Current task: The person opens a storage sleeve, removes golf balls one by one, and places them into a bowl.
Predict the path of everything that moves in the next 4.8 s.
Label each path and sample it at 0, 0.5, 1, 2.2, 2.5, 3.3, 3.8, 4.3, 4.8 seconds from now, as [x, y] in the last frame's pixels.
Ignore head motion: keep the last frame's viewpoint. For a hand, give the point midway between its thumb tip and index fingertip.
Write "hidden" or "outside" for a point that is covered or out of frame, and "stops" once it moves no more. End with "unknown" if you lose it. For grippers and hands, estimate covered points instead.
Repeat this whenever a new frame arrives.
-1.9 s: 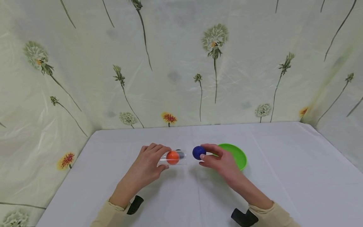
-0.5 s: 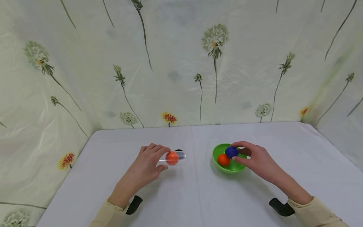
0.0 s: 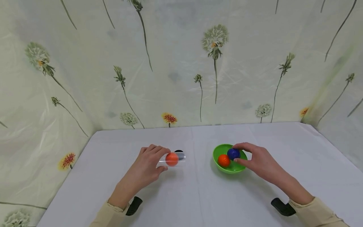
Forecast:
orange golf ball: [172, 160] [174, 159] [173, 160] [175, 160] [175, 160] [174, 159] [174, 158] [184, 160] [187, 160]
right hand: [239, 153] [240, 156] [239, 157] [222, 151] [210, 154] [195, 154] [192, 155] stops

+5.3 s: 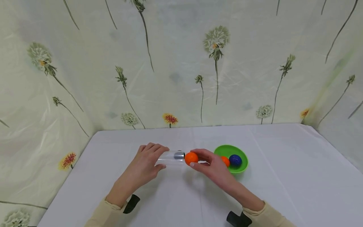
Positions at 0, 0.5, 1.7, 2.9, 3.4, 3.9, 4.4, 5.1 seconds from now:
clear plastic storage sleeve: [164, 158] [163, 157] [162, 159] [163, 160] [162, 158] [161, 154] [156, 145] [154, 143]
orange golf ball: [191, 159] [203, 152] [229, 147] [225, 153] stops
left hand: [175, 158] [174, 157] [173, 159] [173, 160] [173, 158] [170, 154] [165, 146] [162, 141]
right hand: [197, 156] [208, 151] [233, 146] [233, 149] [238, 143] [247, 144] [254, 145] [260, 150]

